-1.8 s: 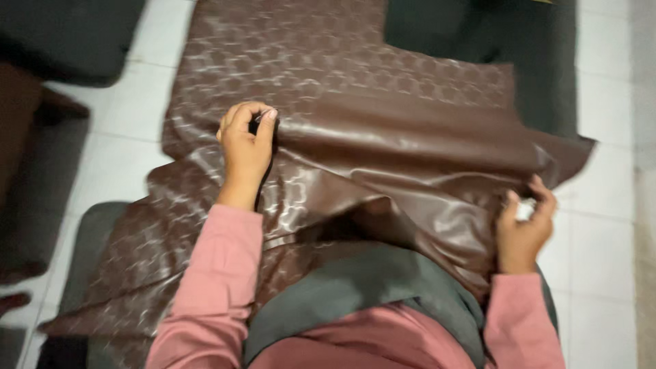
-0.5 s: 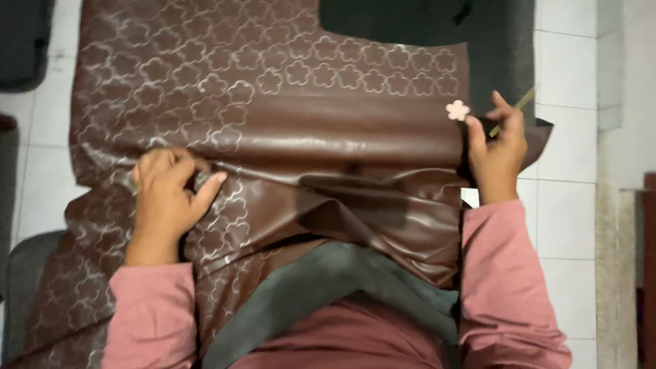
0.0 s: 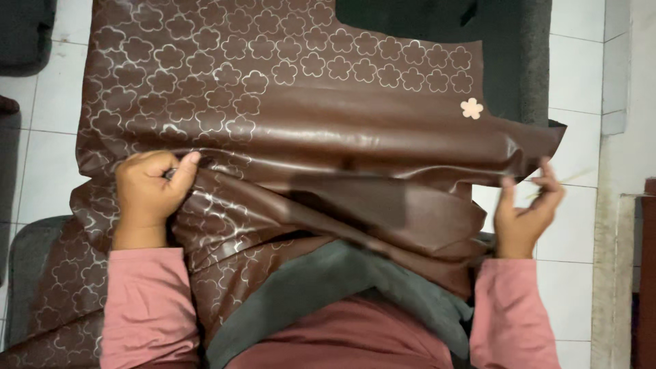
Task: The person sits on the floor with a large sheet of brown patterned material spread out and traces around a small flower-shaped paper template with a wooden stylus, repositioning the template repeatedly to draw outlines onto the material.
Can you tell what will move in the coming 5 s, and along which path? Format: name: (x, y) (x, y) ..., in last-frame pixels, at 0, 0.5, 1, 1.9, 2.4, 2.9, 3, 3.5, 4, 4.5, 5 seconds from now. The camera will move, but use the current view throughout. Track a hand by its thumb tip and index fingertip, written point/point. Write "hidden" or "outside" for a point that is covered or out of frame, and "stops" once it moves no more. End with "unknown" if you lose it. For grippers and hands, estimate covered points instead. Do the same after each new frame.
small pale flower template: (472, 108) (472, 108) (472, 108) (462, 113) (449, 111) (449, 113) (450, 114) (452, 113) (462, 117) stops
thin wooden stylus: (559, 184) (477, 180) (514, 215) (492, 107) (490, 103) (498, 107) (497, 108) (512, 110) (528, 117) (534, 123) (523, 122)
left hand: (195, 154)/(173, 177) (142, 164)/(132, 169) (130, 192)/(120, 206) (383, 118)/(362, 67) (432, 132)/(447, 115) (452, 151)/(452, 121) (451, 152)/(453, 120) (454, 155)/(455, 118) (465, 161)/(466, 123) stops
right hand: (506, 180)/(531, 182) (450, 199)/(458, 204) (478, 223)/(498, 230) (453, 117)/(474, 107) (455, 120)/(474, 112) (460, 121)/(480, 117) (460, 121)/(481, 117) (485, 118)/(493, 113) (502, 117)/(504, 116) (511, 121)/(516, 119) (535, 125)/(534, 105)

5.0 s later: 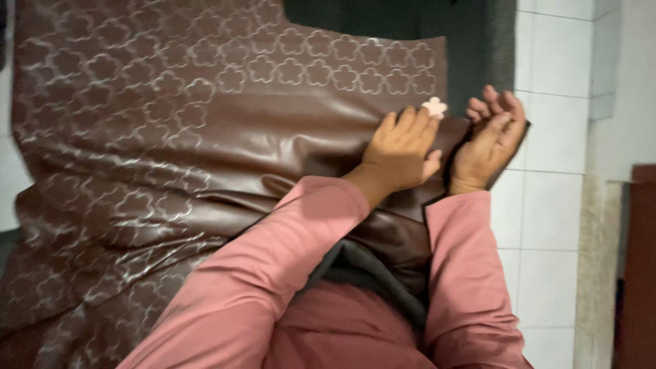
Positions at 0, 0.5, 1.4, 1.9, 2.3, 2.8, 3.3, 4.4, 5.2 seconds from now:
thin wooden stylus: (499, 111) (505, 99) (495, 102) (490, 103) stops
right hand: (509, 114)/(510, 93) (518, 118)/(513, 93) (483, 110)/(485, 93) (479, 110)/(480, 94) stops

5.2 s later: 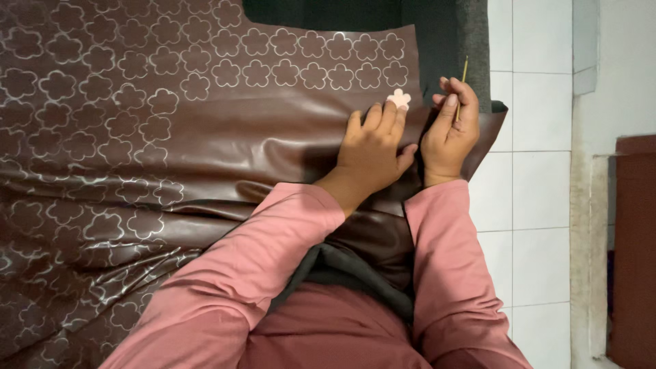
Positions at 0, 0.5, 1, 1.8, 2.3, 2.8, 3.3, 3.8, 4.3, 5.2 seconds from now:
thin wooden stylus: (461, 89) (467, 91) (465, 89) (462, 89) (451, 68) (451, 74) (441, 75) (443, 82) (440, 84) (434, 87)
right hand: (453, 97)/(452, 80) (458, 97)/(458, 80) (458, 95)/(458, 76) (456, 93)/(456, 74) (462, 65)/(450, 57) (453, 72)/(452, 67) (441, 74)/(447, 68) (438, 81)/(444, 76) (435, 81)/(437, 81) (426, 86)/(431, 86)

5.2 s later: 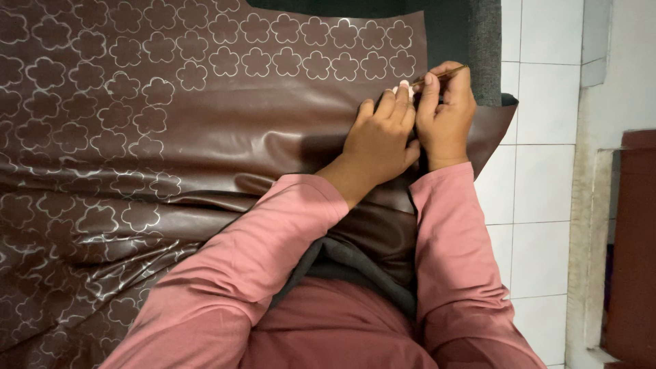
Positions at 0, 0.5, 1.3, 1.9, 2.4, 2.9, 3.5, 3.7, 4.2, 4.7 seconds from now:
left hand: (415, 146)/(409, 99) (416, 146)/(411, 101) (415, 147)/(411, 104) (417, 144)/(408, 96) (401, 103)/(399, 101) (403, 95)/(399, 95) (400, 94)/(402, 95) (403, 94)/(401, 93) (398, 94)/(398, 93) (391, 95)/(399, 95)

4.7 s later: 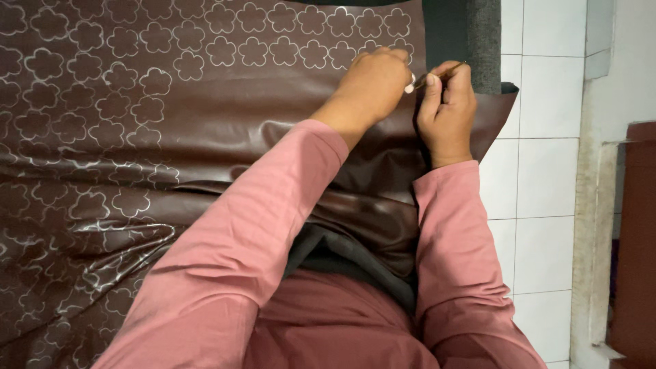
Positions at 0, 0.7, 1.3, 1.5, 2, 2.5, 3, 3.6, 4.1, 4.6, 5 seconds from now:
small pale flower template: (408, 83) (410, 83) (409, 83) (408, 82) (406, 82) (403, 82) (399, 82) (397, 84) stops
thin wooden stylus: (440, 76) (433, 80) (432, 81) (431, 81) (429, 80) (427, 79) (425, 61) (427, 69) (426, 73) stops
left hand: (394, 88)/(402, 88) (398, 90)/(404, 89) (399, 86)/(404, 82) (399, 85)/(403, 84) (400, 81)/(405, 83) (395, 85)/(412, 56) (396, 86)/(406, 35) (394, 95)/(403, 35) (393, 104)/(405, 38) (395, 98)/(405, 37) (395, 97)/(403, 35)
right hand: (435, 73)/(437, 76) (425, 78)/(430, 80) (423, 78)/(427, 80) (422, 78)/(425, 82) (417, 78)/(422, 78) (417, 76)/(421, 76) (415, 63)/(419, 62) (416, 69)/(420, 69) (415, 73)/(420, 73) stops

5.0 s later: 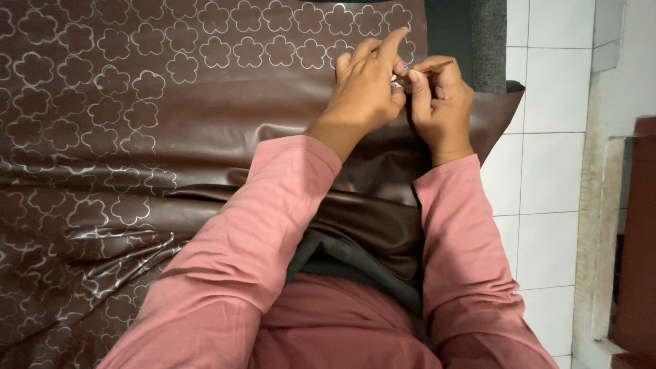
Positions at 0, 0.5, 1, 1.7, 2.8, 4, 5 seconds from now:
small pale flower template: (397, 82) (396, 78) (400, 77) (403, 79) (407, 80) (409, 80) (381, 53)
thin wooden stylus: (425, 70) (425, 68) (429, 66) (431, 62) (449, 65) (459, 65) (482, 46)
left hand: (397, 93)/(404, 28) (395, 83)/(402, 28) (397, 85)/(393, 18) (397, 85)/(395, 77) (400, 88)/(403, 76) (405, 89)/(407, 78) (380, 53)/(380, 44)
right hand: (415, 69)/(419, 67) (415, 66)/(419, 66) (421, 65)/(426, 63) (423, 61)/(427, 59) (442, 59)/(444, 58) (456, 57)/(461, 60) (479, 39)/(485, 39)

